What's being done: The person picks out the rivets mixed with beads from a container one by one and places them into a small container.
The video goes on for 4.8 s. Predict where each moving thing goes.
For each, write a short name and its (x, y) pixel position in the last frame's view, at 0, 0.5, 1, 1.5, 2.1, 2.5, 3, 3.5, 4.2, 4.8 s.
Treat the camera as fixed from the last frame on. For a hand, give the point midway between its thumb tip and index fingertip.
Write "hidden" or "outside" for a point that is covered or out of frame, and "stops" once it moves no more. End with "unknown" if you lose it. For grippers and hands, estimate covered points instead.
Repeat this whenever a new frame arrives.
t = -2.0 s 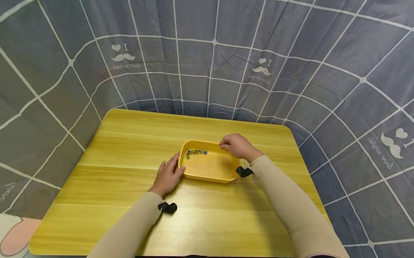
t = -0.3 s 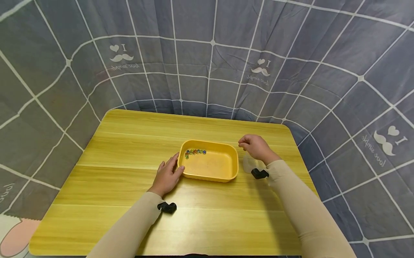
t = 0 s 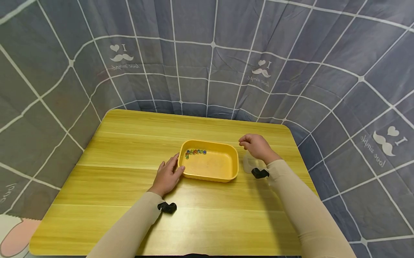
tiny metal rivet: (239, 144) (242, 143) (239, 151) (241, 153) (240, 155) (238, 155) (242, 153) (246, 150) (256, 151) (255, 157)
right hand: (238, 143) (240, 144) (238, 151) (238, 153) (238, 156) (236, 156) (240, 154) (245, 152) (254, 152) (253, 158)

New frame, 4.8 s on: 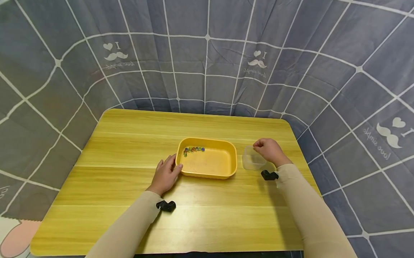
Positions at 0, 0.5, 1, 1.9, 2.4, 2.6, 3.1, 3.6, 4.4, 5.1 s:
right hand: (252, 148) (255, 150) (250, 146) (220, 142) (207, 145) (203, 147) (196, 151) stops

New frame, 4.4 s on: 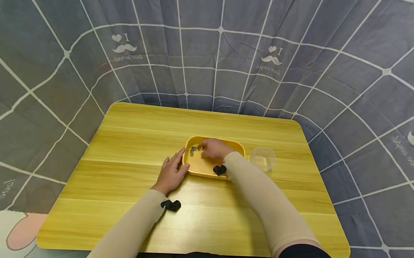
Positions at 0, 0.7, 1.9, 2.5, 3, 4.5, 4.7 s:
right hand: (198, 152) (201, 153) (197, 153) (197, 158) stops

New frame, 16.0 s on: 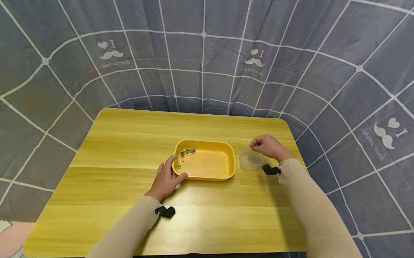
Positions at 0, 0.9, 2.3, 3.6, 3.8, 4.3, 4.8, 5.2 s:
right hand: (250, 148) (234, 145) (181, 161) (180, 161) (180, 162) stops

